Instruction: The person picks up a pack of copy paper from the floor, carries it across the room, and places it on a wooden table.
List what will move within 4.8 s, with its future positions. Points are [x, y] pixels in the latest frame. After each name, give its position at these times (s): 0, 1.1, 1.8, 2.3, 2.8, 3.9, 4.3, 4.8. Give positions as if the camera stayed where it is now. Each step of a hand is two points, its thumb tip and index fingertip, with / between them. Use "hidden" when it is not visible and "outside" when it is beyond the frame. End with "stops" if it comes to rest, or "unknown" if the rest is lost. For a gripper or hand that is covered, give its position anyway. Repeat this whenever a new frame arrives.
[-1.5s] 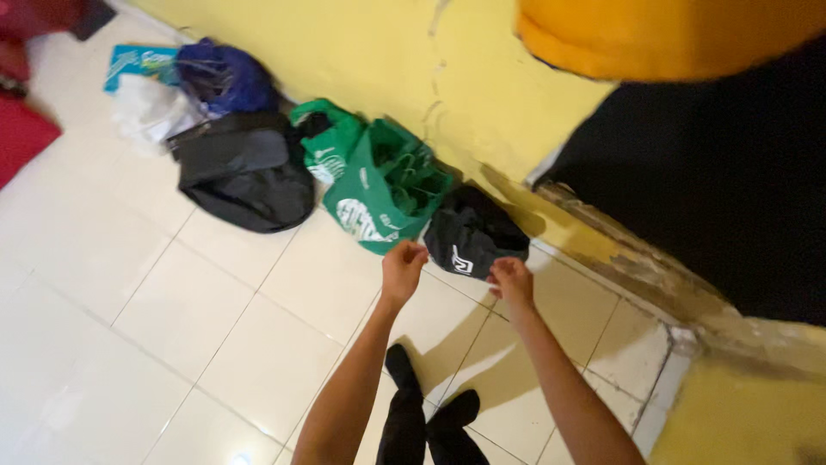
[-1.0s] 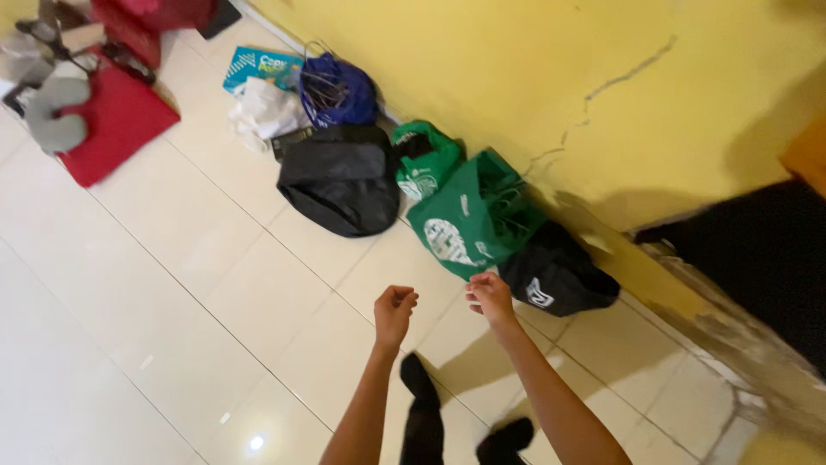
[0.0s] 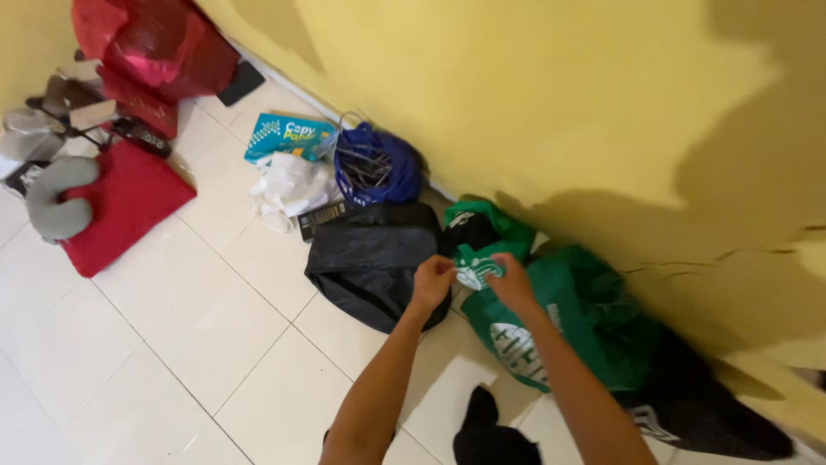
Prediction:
small bright green tote bag: [488, 242] [440, 208] [444, 220] [446, 214] [455, 218] [451, 221] [449, 225] [446, 216]
black cloth with white print: [470, 230] [423, 197] [411, 183] [447, 207] [439, 219] stops
left hand: [454, 270]/[450, 265] [399, 165]/[401, 161] [409, 144]/[414, 138] [449, 224]/[456, 222] [426, 200]/[427, 194] [427, 224]/[428, 220] [405, 210]/[404, 187] [400, 179]/[401, 175]
right hand: [487, 274]/[494, 256] [460, 249]/[460, 239] [456, 254]/[458, 251] [478, 223]/[488, 220] [501, 212]/[505, 209] [503, 215]/[507, 207] [496, 205]/[494, 203] [501, 199]/[514, 192]

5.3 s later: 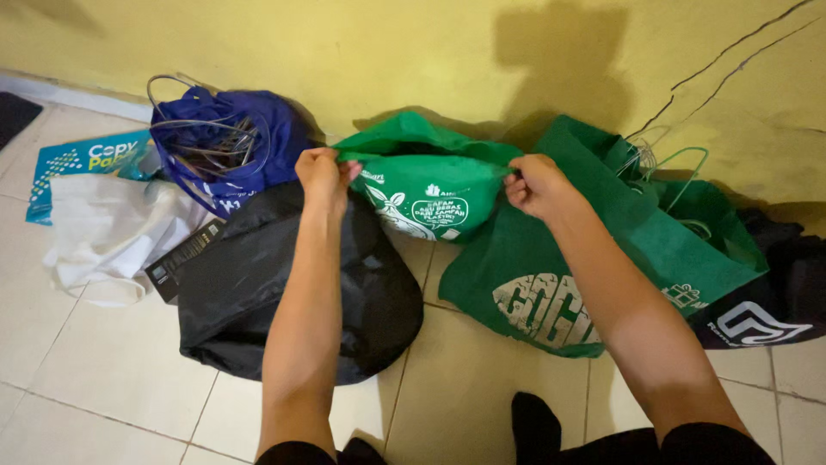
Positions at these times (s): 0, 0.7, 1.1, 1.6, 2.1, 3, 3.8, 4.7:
small bright green tote bag: [426, 181] [438, 177] [436, 205] [424, 195] stops
large black bag: [294, 284] [294, 284] [294, 284] [294, 284] [283, 321] [281, 292] [314, 251] [362, 200]
left hand: [333, 151]/[332, 150] [418, 238]/[406, 190] [411, 242]/[400, 207] [282, 255]/[259, 234] [196, 350]/[170, 374] [143, 324]/[135, 306] [252, 195]/[241, 149] [354, 301]/[335, 250]
right hand: [510, 163]/[511, 166] [436, 266]/[423, 225] [434, 258]/[435, 219] [374, 259]/[391, 237] [360, 263]/[373, 261] [421, 276]/[420, 270] [362, 250]/[378, 209] [379, 283]/[357, 230]

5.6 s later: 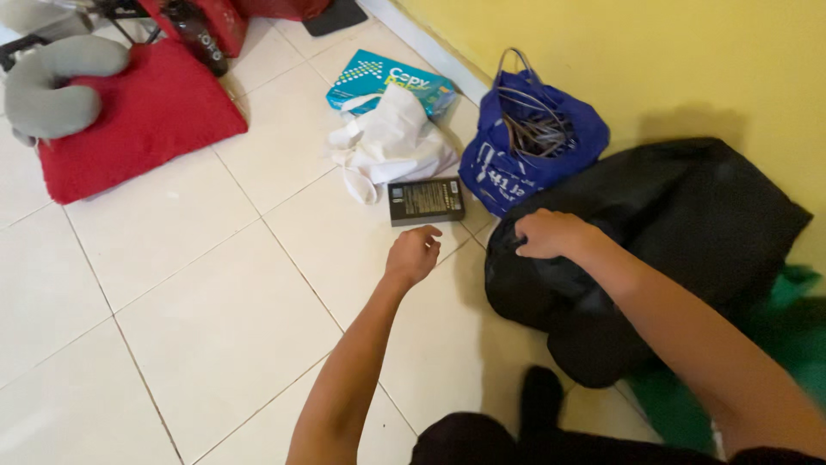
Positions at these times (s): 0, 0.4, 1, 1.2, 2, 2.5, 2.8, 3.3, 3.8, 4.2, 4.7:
small black box: [426, 200] [457, 186] [463, 197] [463, 197] [463, 197] [463, 197] [463, 197] [463, 197] [426, 228] [414, 242] [333, 231]
white tote bag: [391, 142] [391, 142] [391, 142] [391, 142] [429, 119] [417, 149] [413, 162] [414, 160] [425, 158] [425, 158] [406, 171]
left hand: [435, 245]/[439, 236] [426, 217]/[425, 207] [413, 202]/[404, 184] [413, 199]/[395, 171] [449, 197]/[453, 192] [372, 192]/[338, 178] [360, 195]/[359, 198] [417, 220]/[394, 194] [375, 241]/[385, 248] [375, 248]/[377, 260] [308, 246]/[300, 245]
right hand: [523, 254]/[523, 239] [469, 210]/[458, 173] [462, 197]/[451, 158] [460, 194]/[450, 151] [469, 173]/[470, 170] [482, 185]/[483, 180] [469, 189]/[475, 189] [457, 196]/[475, 185] [458, 214]/[457, 232] [435, 246]/[445, 245] [425, 212]/[415, 199]

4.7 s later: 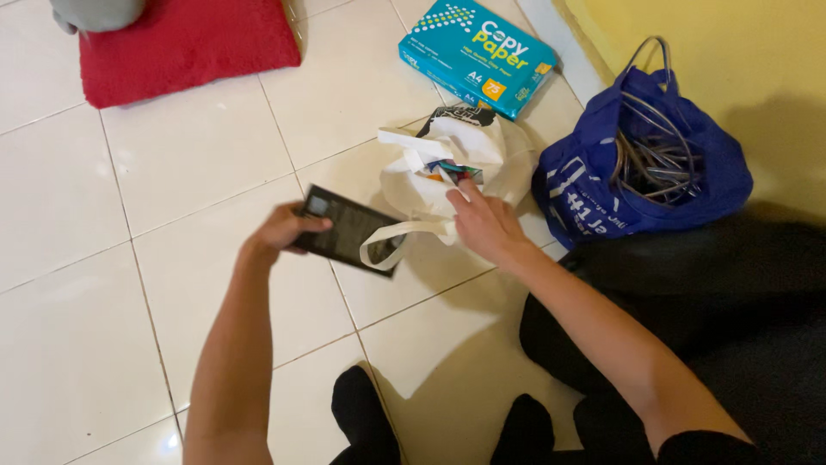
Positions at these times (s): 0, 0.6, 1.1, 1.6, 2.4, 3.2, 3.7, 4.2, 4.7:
small black box: [351, 231] [389, 179] [398, 168] [430, 191] [494, 225] stops
white tote bag: [456, 168] [425, 181] [424, 181] [414, 180] [459, 180] [448, 192] [457, 187] [453, 193] [474, 206]
left hand: [327, 224]/[322, 216] [400, 194]/[384, 164] [402, 171]/[410, 142] [425, 189]/[439, 144] [414, 173]/[422, 160] [375, 125]/[375, 122] [419, 128]/[417, 98] [452, 101]/[441, 87] [507, 105]/[507, 88]
right hand: [462, 222]/[456, 204] [482, 198]/[476, 199] [486, 229]/[487, 226] [481, 222]/[488, 220] [463, 249]/[465, 241] [525, 158]/[530, 155] [500, 224]/[462, 203] [490, 228]/[505, 212] [546, 175]/[557, 172]

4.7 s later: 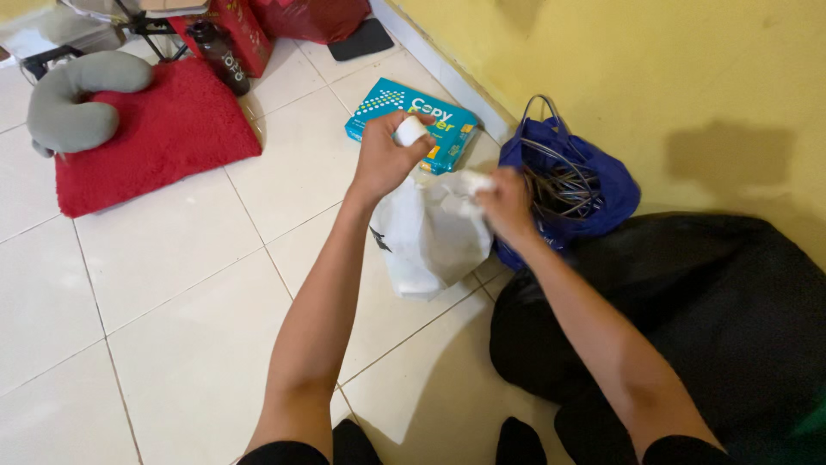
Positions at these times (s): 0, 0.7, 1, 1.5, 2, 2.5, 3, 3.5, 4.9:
white tote bag: [432, 232] [445, 236] [441, 241] [428, 248] [429, 246] [418, 245] [413, 241] [406, 256] [492, 264]
left hand: [431, 140]/[427, 128] [473, 151]/[476, 137] [473, 161]/[476, 171] [441, 168]/[432, 178] [446, 201]/[448, 177] [387, 221]/[391, 211] [356, 259]/[354, 225] [389, 250]/[387, 236] [422, 252]/[413, 225]
right hand: [480, 192]/[488, 187] [487, 154]/[491, 143] [465, 174]/[463, 160] [449, 177]/[457, 176] [461, 178]/[457, 180] [493, 166]/[499, 179] [470, 188]/[488, 173] [443, 237]/[434, 225] [476, 204]/[492, 196]

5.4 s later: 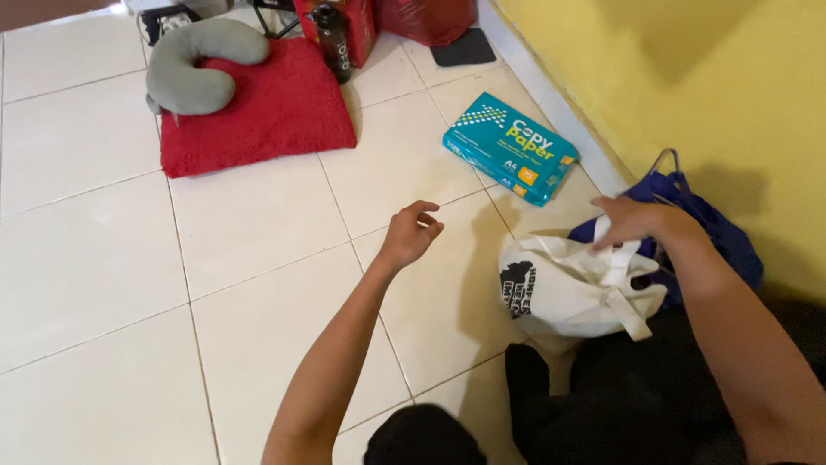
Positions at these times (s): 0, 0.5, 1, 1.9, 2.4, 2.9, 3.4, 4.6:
white tote bag: [574, 287] [531, 306] [531, 306] [531, 306] [531, 306] [531, 306] [531, 306] hidden
teal pack of copy paper: [510, 147] [510, 147] [507, 145] [521, 129] [509, 147] [501, 160] [469, 153] [168, 253]
left hand: [439, 227]/[435, 211] [454, 202]/[450, 192] [460, 167]/[457, 163] [468, 135]/[453, 131] [459, 151]/[440, 158] [451, 163]/[443, 179] [418, 169]/[411, 172] [133, 318]/[143, 300]
right hand: [592, 249]/[594, 199] [543, 187]/[558, 172] [531, 204]/[539, 207] [539, 213]/[544, 221] [546, 223]/[551, 227] [542, 213]/[547, 217] [522, 215]/[521, 215] [300, 203]/[310, 208]

